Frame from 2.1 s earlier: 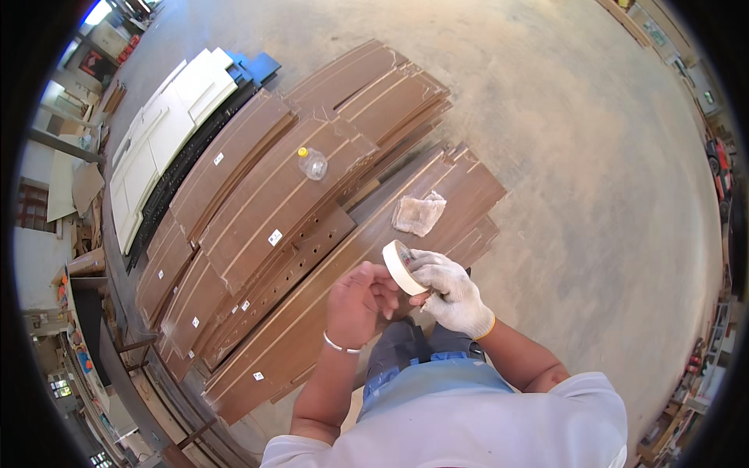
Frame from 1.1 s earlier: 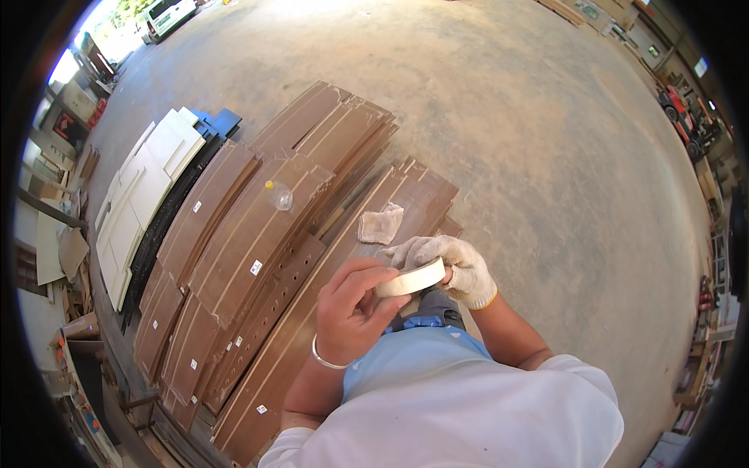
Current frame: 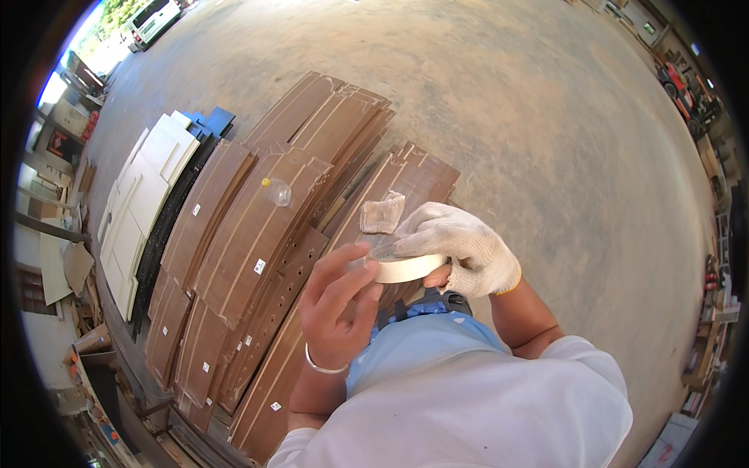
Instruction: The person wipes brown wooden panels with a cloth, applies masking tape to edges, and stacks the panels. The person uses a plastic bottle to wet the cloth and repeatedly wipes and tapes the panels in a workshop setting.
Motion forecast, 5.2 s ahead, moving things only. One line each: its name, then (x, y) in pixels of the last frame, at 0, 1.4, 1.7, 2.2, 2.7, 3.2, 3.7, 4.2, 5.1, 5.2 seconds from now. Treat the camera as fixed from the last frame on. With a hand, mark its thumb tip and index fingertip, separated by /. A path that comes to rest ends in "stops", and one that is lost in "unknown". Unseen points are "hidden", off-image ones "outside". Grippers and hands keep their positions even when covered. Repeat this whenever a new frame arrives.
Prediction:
roll of masking tape: (406, 263) (409, 265) (404, 266) (403, 276) (411, 280) (419, 279) (419, 273) (423, 239) (446, 236) (446, 236)
left hand: (377, 281)/(374, 262) (388, 285)/(396, 276) (385, 287)/(390, 278) (381, 290)/(386, 284) (396, 289)/(389, 293) (384, 283)/(381, 270) (395, 272)/(393, 257) (401, 230)/(402, 229) (430, 216)/(428, 217) (430, 218)/(427, 219)
right hand: (425, 290)/(401, 253) (405, 308)/(377, 235) (402, 301)/(377, 234) (406, 288)/(372, 242) (404, 289)/(374, 242) (415, 267)/(386, 230) (417, 252)/(386, 230) (432, 242)/(426, 221) (449, 238)/(446, 240) (449, 239)/(446, 241)

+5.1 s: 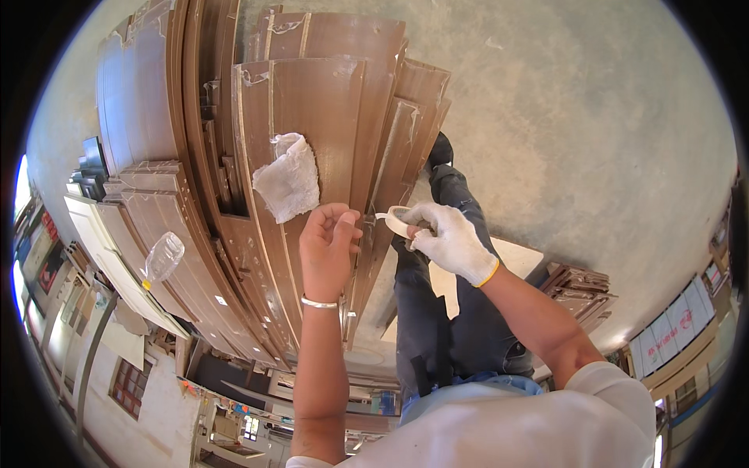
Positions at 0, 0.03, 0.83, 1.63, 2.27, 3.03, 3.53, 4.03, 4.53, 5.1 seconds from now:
roll of masking tape: (405, 222) (406, 220) (402, 181) (427, 198) (426, 194) (424, 194) (422, 202) (407, 193) (396, 176) (387, 180)
left hand: (354, 220)/(353, 211) (357, 216)/(354, 207) (376, 171)/(379, 169) (348, 89)/(346, 83) (350, 83)/(349, 78) (357, 70)/(343, 65) (355, 111)/(326, 94) (351, 104)/(326, 106) (390, 196)/(387, 173) (375, 207)/(372, 197)
right hand: (410, 235)/(406, 227) (412, 233)/(409, 226) (408, 193)/(408, 188) (428, 206)/(427, 202) (426, 202)/(426, 197) (425, 200)/(424, 197) (424, 211)/(423, 207) (413, 196)/(405, 190) (406, 210)/(391, 176) (393, 217)/(377, 177)

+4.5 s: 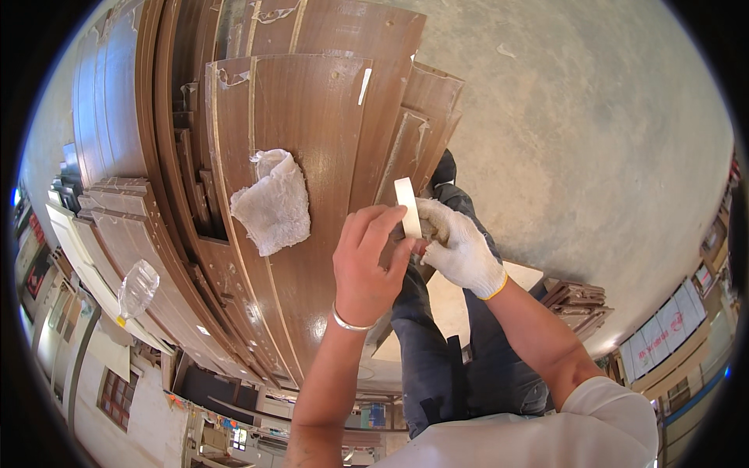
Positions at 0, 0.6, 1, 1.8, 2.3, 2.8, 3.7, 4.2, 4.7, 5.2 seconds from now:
roll of masking tape: (408, 211) (401, 219) (400, 220) (402, 218) (402, 219) (396, 223) (413, 213) (424, 191) (436, 163) (441, 186)
left hand: (402, 237)/(401, 209) (385, 252)/(383, 242) (384, 253)/(381, 249) (370, 250)/(374, 244) (374, 252)/(376, 254) (377, 252)/(376, 238) (399, 240)/(400, 240) (419, 213)/(428, 214) (434, 187)/(444, 181) (397, 83)/(400, 77)
right hand: (419, 250)/(401, 207) (406, 262)/(389, 216) (407, 267)/(387, 220) (405, 265)/(386, 217) (407, 259)/(391, 223) (406, 252)/(390, 228) (418, 237)/(411, 223) (438, 215)/(422, 195) (448, 191)/(432, 175) (460, 161)/(438, 156)

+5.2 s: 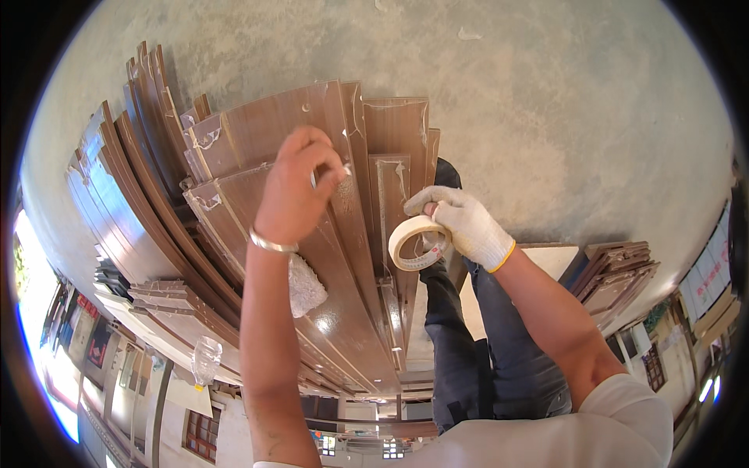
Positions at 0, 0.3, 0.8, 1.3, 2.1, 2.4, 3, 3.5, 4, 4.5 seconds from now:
roll of masking tape: (419, 243) (421, 242) (427, 242) (424, 241) (430, 248) (436, 253) (451, 257) (426, 261) (202, 337) (196, 332)
off-white wiping cloth: (303, 287) (303, 287) (303, 287) (303, 287) (303, 287) (303, 287) (303, 287) (303, 287) (303, 287) (288, 280)
long brown wooden panel: (332, 328) (332, 328) (332, 328) (332, 328) (332, 328) (332, 328) (332, 328) (332, 328) (332, 328) (357, 351)
short piece of masking tape: (346, 170) (342, 148) (342, 140) stops
left hand: (338, 172)/(335, 168) (330, 147)/(330, 143) (331, 136)/(331, 135) (335, 132)/(322, 131) (342, 145)/(309, 141) (350, 130)/(319, 133) (361, 116)/(337, 112) (414, 298)/(404, 291) (438, 321)/(442, 322) (401, 335)/(407, 326)
right hand: (433, 211)/(411, 212) (427, 219)/(414, 223) (436, 224)/(421, 226) (431, 222)/(417, 224) (437, 228)/(424, 230) (436, 234)/(426, 236) (452, 240)/(440, 244) (434, 270)/(428, 259) (213, 318)/(208, 320) (316, 241)/(278, 235)

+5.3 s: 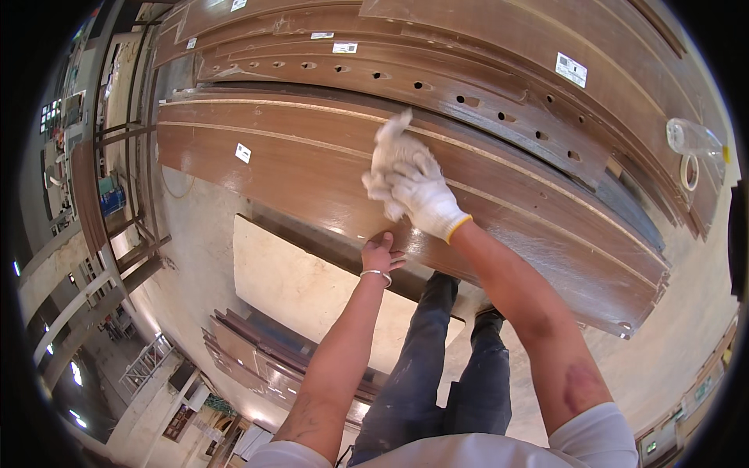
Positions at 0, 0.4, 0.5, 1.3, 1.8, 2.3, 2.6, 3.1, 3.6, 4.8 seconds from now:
off-white wiping cloth: (396, 164) (535, 154) (520, 147) (526, 173) (555, 378) (592, 351) (583, 372) (584, 372) (615, 325) (627, 261)
long brown wooden panel: (396, 184) (399, 186) (396, 184) (400, 209) (442, 288) (430, 268) (446, 308) (449, 319) (472, 284) (561, 254)
left hand: (390, 229)/(388, 238) (392, 227)/(392, 238) (390, 226)/(390, 237) (378, 242)/(381, 244) (380, 294)/(381, 303) (281, 210)/(282, 204) (286, 261)/(284, 253) (297, 266)/(293, 262) (389, 199)/(388, 170) (483, 163)/(479, 155)
right hand: (408, 191)/(394, 178) (535, 170)/(536, 157) (520, 168)/(522, 154) (533, 193)/(532, 184) (550, 377)/(564, 352) (563, 341)/(572, 337) (550, 369)/(561, 367) (554, 373)/(563, 374) (583, 337)/(588, 331) (601, 259)/(606, 251)

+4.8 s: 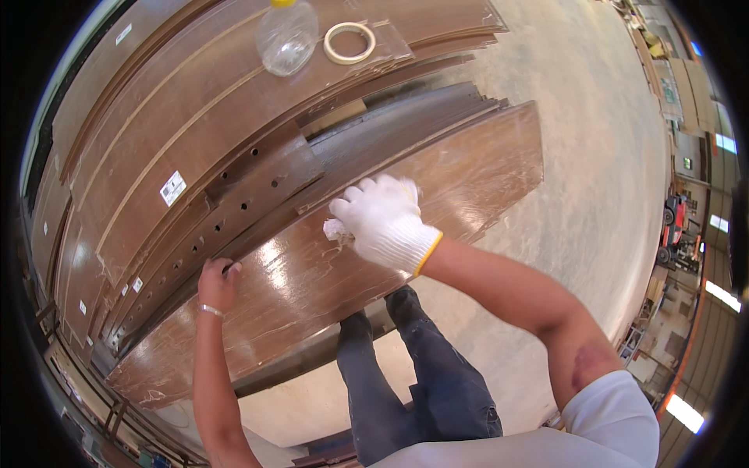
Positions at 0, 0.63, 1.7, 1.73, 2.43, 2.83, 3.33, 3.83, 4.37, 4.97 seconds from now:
off-white wiping cloth: (363, 213) (428, 284) (515, 176) (508, 181) (532, 161) (506, 106) (444, 127) (405, 150) (387, 167) (343, 174)
long brown wooden panel: (328, 267) (347, 238) (418, 201) stops
left hand: (237, 271)/(231, 269) (263, 301)/(261, 285) (378, 167)/(363, 143) (377, 168)/(362, 143) (387, 172)/(370, 148) (389, 177)/(373, 151) (394, 180)/(380, 153) (398, 179)/(385, 147) (239, 386)/(217, 381) (233, 370)/(208, 366)
right hand: (349, 236)/(354, 220) (439, 284)/(436, 278) (499, 196)/(507, 187) (499, 197)/(507, 189) (521, 161)/(530, 158) (505, 119)/(502, 111) (451, 141)/(443, 134) (406, 169)/(396, 160) (392, 187)/(386, 156) (347, 173)/(344, 166)

